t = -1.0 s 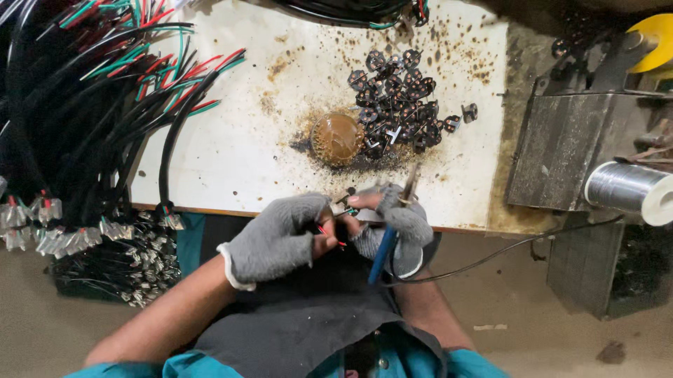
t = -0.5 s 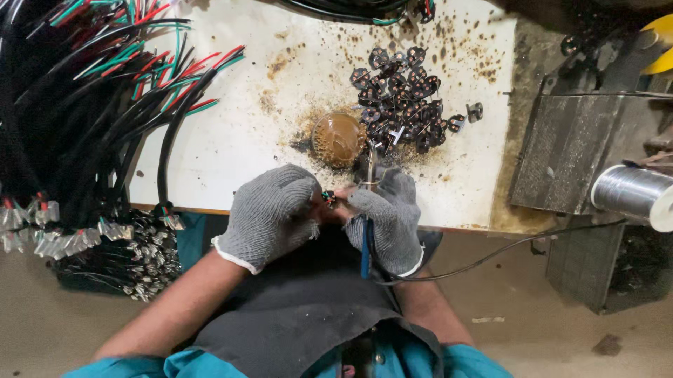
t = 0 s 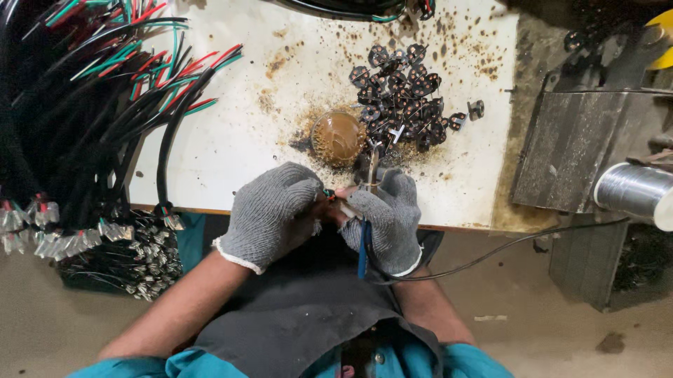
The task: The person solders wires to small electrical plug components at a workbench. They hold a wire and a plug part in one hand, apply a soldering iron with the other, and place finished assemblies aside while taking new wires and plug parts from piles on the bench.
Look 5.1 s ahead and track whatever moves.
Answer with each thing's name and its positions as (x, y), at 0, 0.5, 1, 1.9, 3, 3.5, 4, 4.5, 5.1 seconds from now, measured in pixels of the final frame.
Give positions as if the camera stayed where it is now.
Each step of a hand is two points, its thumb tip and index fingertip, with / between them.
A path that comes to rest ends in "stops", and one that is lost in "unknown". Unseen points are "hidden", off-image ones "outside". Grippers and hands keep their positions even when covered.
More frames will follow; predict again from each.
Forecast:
blue-handled soldering iron: (368, 216) (378, 253) (364, 251) (362, 255) (372, 252) (377, 248) (377, 232) (370, 220) (371, 220)
right hand: (332, 208)/(340, 193) (347, 248)/(355, 226) (346, 237)/(344, 223) (349, 244)/(345, 227) (356, 242)/(353, 226) (358, 235)/(363, 221) (351, 219)/(348, 208) (341, 206)/(335, 192) (343, 203)/(337, 193)

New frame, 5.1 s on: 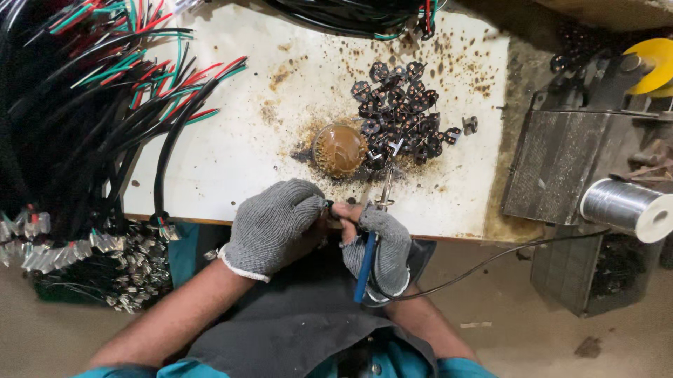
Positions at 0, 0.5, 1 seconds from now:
blue-handled soldering iron: (373, 233) (369, 240) (361, 246)
right hand: (346, 216)/(340, 206) (350, 222)/(342, 210) (353, 229)/(345, 221)

